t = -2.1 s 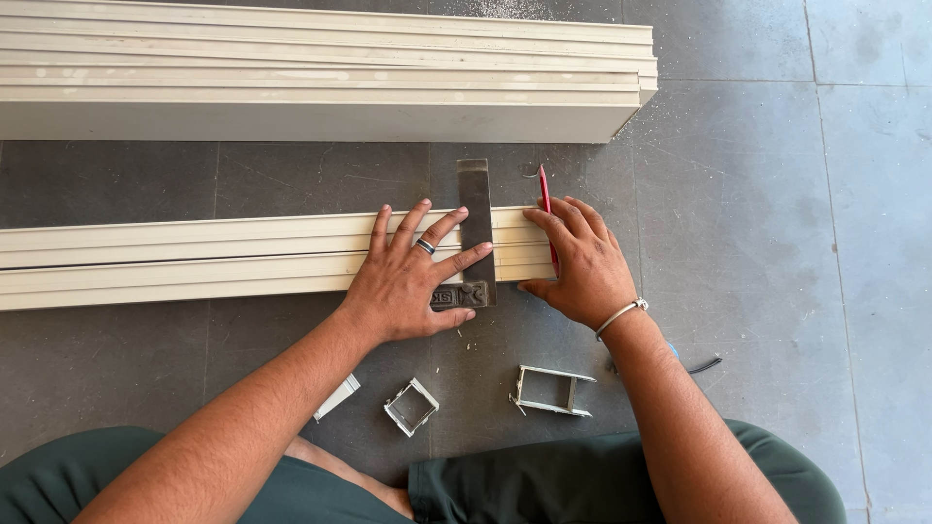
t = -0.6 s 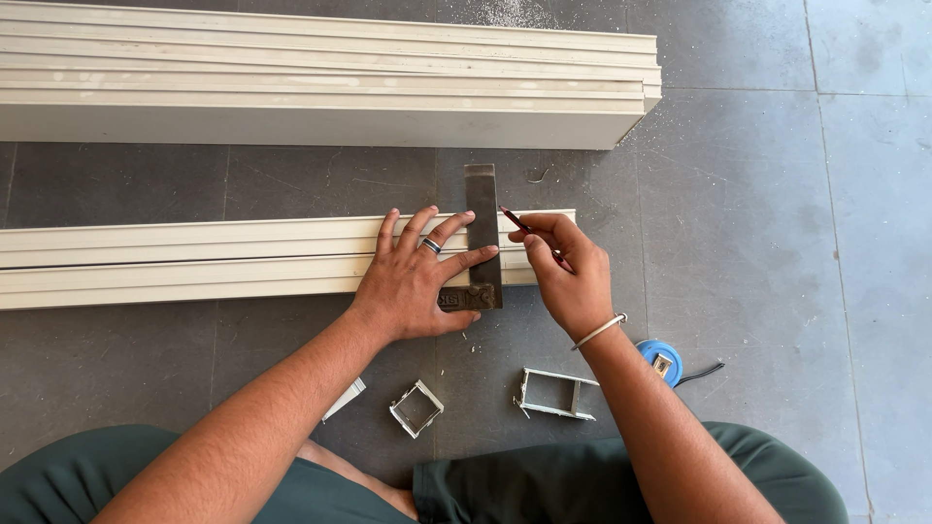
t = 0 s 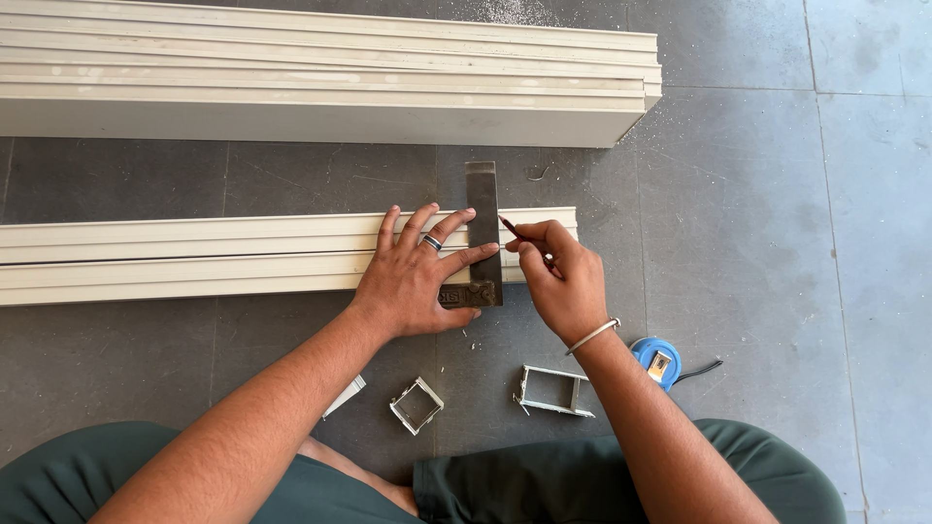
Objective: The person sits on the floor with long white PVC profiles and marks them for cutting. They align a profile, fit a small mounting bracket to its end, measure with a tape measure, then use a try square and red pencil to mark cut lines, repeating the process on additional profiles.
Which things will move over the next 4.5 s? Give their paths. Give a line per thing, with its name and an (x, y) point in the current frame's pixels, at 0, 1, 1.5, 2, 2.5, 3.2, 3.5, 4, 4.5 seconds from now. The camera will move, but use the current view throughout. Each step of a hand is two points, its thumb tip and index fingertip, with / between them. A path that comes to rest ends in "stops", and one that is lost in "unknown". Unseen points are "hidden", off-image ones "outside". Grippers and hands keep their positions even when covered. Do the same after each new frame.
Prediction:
red pencil: (527, 245) (534, 284) (530, 295) (536, 312) (535, 316) (590, 273) (637, 247) (658, 236) (591, 237)
metal try square: (482, 250) (480, 252) (479, 254) (479, 254) (478, 254) (480, 256) (480, 257) (526, 406) (507, 389)
pair of long white PVC profiles: (284, 255) (284, 255) (284, 255) (284, 255) (284, 255) (284, 255) (284, 255) (284, 255) (235, 262)
left hand: (473, 324)/(493, 253) (475, 323)/(492, 252) (475, 322)/(491, 252) (475, 323)/(493, 250) (474, 322)/(492, 250) (464, 318)/(489, 241) (456, 302)/(479, 247) (463, 399)/(508, 391) (445, 377)/(483, 361)
right hand: (528, 242)/(522, 231) (531, 285)/(524, 276) (528, 295)/(522, 288) (531, 311)/(523, 306) (531, 314)/(524, 308) (583, 278)/(569, 266) (630, 240)/(615, 222) (632, 230)/(644, 208) (563, 250)/(576, 219)

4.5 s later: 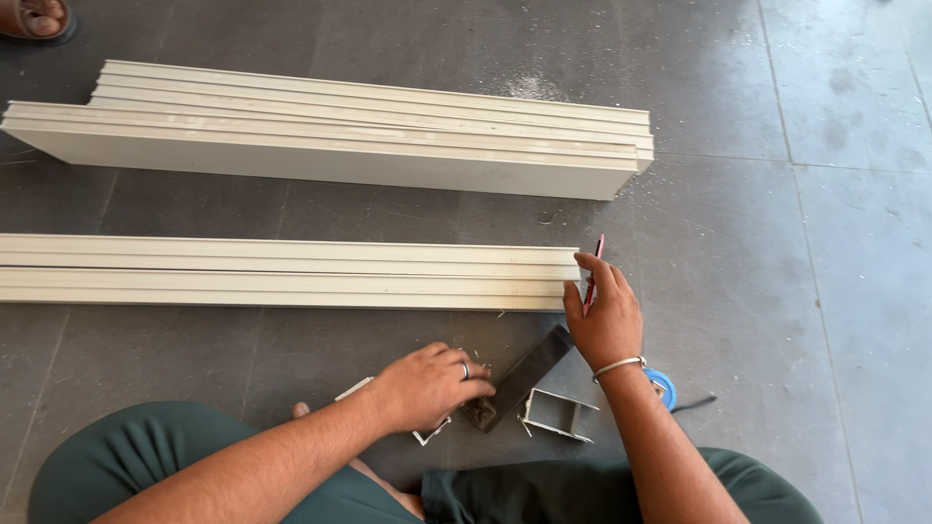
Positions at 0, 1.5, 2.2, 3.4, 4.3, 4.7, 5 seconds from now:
red pencil: (593, 274) (368, 231) (603, 283) (450, 230) (642, 242) (540, 248) (635, 253)
pair of long white PVC profiles: (288, 274) (310, 277) (340, 277) (413, 284) (520, 292) (512, 300) (496, 294)
left hand: (455, 399)/(492, 386) (276, 318)/(288, 239) (273, 320)/(284, 237) (395, 331)/(404, 243) (325, 323)/(346, 241) (440, 331)/(462, 249) (287, 310)/(315, 225)
right hand: (567, 284)/(579, 258) (367, 312)/(361, 234) (582, 284)/(583, 286) (456, 321)/(448, 238) (623, 340)/(629, 251) (564, 329)/(539, 257) (648, 339)/(624, 261)

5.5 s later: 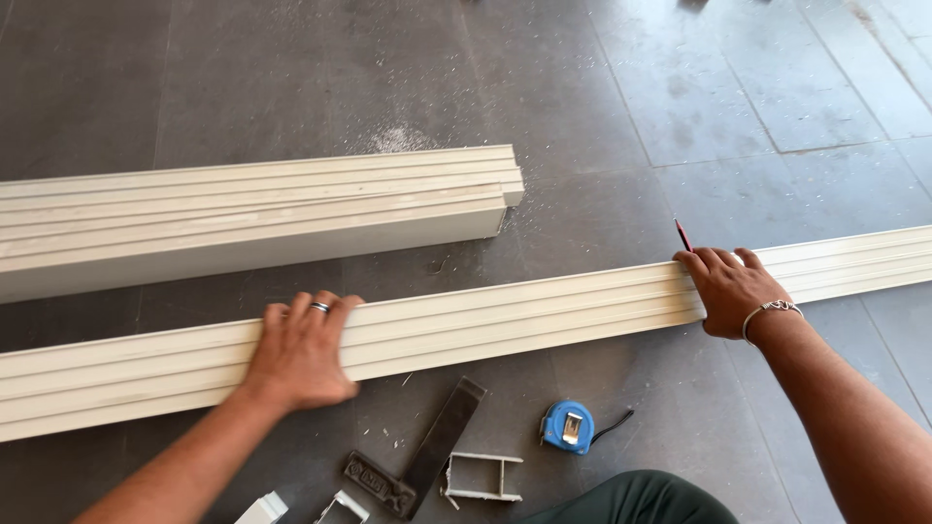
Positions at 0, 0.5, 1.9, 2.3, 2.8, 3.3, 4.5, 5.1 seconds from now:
red pencil: (686, 242) outside (558, 274) (650, 276) (568, 286) hidden (387, 301) (442, 320)
pair of long white PVC profiles: (466, 325) (555, 309) (428, 323) (487, 331) (517, 325) (643, 320) (476, 335) (533, 338)
left hand: (343, 386)/(349, 294) (462, 353)/(466, 278) (51, 372)/(65, 363) (184, 390)/(205, 367) (215, 371)/(218, 362) (213, 353)/(219, 356) (228, 365)/(235, 360) (285, 377)/(294, 374)
right hand: (720, 312)/(679, 254) outside (552, 350)/(546, 268) (633, 335)/(616, 255) (550, 358)/(553, 274) outside (387, 390)/(373, 302) (445, 395)/(425, 309)

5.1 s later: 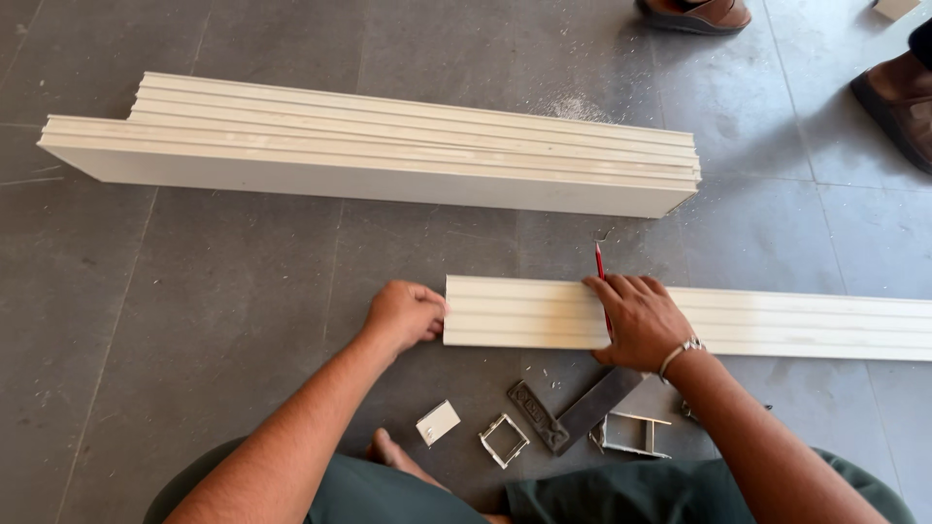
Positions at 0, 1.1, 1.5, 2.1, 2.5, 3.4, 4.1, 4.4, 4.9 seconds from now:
red pencil: (603, 285) (569, 300) (567, 296) (647, 310) (568, 369) (589, 343) (598, 342) (593, 342) (583, 354)
pair of long white PVC profiles: (684, 320) (646, 344) (667, 321) stops
small white bracket: (437, 422) (437, 422) (437, 422) (404, 387) (499, 390) (552, 352) (551, 360) (551, 354) (549, 361)
left hand: (442, 308)/(447, 307) (449, 335)/(448, 327) (440, 349)/(432, 322) (401, 373)/(403, 357) (478, 374)/(482, 351) (524, 360)/(517, 354) (524, 348)/(529, 354) (514, 337)/(527, 337) (526, 344)/(530, 337)
right hand: (593, 355)/(587, 273) (554, 372)/(548, 287) (544, 369)/(551, 278) (589, 355)/(633, 291) (536, 395)/(541, 357) (565, 342)/(568, 329) (563, 343)/(569, 330) (559, 344)/(564, 331) (556, 344)/(555, 329)

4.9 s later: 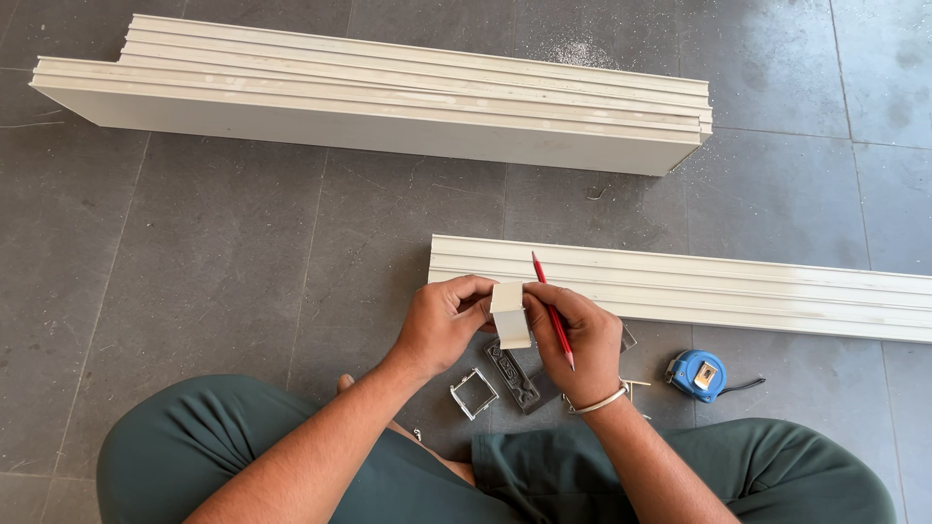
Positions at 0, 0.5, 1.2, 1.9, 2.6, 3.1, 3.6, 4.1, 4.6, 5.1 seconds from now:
red pencil: (553, 311) (558, 317) (551, 325) (569, 310) (603, 315) (635, 282) (590, 279) (576, 273) (570, 273) (568, 273)
pair of long white PVC profiles: (680, 288) (680, 288) (680, 288) (680, 288) (680, 288) (680, 288) (655, 303) (661, 293) (664, 292) (668, 293)
small white bracket: (508, 314) (510, 319) (511, 335) (519, 320) (547, 320) (589, 283) (546, 282) (535, 275) stops
left hand: (500, 300)/(506, 293) (507, 311)/(509, 301) (492, 321)/(502, 324) (497, 326)/(494, 289) (526, 309)/(526, 291) (436, 298)/(423, 278) (440, 289)/(441, 280) (429, 262)/(431, 266) (421, 248)/(425, 254) (433, 244)/(436, 249)
right hand: (527, 300)/(527, 285) (531, 304)/(533, 292) (531, 320)/(527, 307) (546, 307)/(545, 291) (593, 328)/(581, 296) (618, 274)/(619, 270) (568, 274)/(574, 267) (552, 267)/(560, 262) (547, 265)/(554, 261) (544, 266)/(551, 262)

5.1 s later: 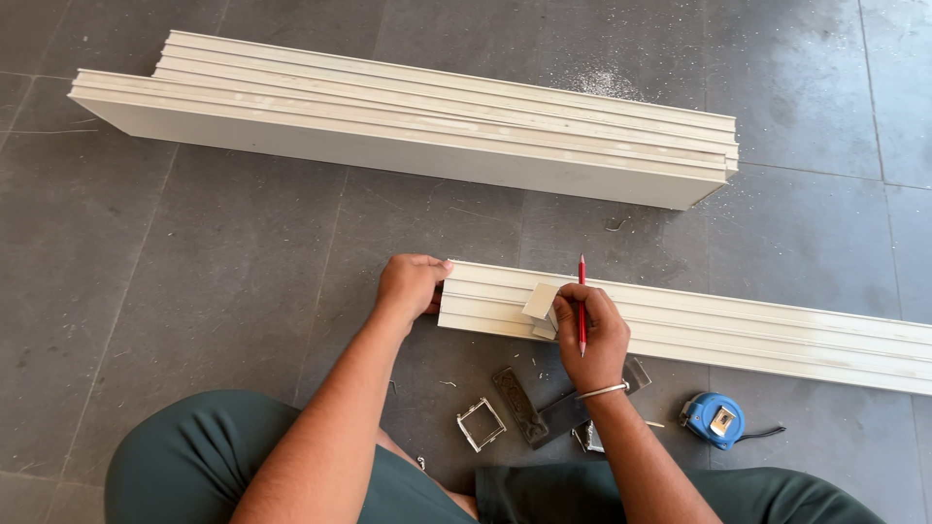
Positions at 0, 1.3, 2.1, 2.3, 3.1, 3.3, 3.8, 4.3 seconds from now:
red pencil: (582, 306) (568, 304) (561, 336) (569, 358) (606, 355) (638, 363) (561, 353) (493, 326)
pair of long white PVC profiles: (684, 326) (768, 335) (902, 345) stops
small white bracket: (542, 310) (532, 305) (520, 337) (514, 353) (553, 343) (516, 318) (416, 329) (453, 333)
left hand: (447, 266)/(450, 270) (428, 264)/(417, 263) (480, 289)/(472, 286) (518, 309)/(509, 322) (592, 340)/(552, 330) (533, 336)/(511, 293) (437, 334)/(426, 295) (448, 351)/(458, 296)
right hand: (559, 297)/(566, 293) (551, 297)/(554, 292) (537, 327)/(543, 319) (553, 348)/(551, 333) (589, 348)/(586, 329) (625, 348)/(618, 322) (541, 348)/(540, 326) (467, 328)/(467, 307)

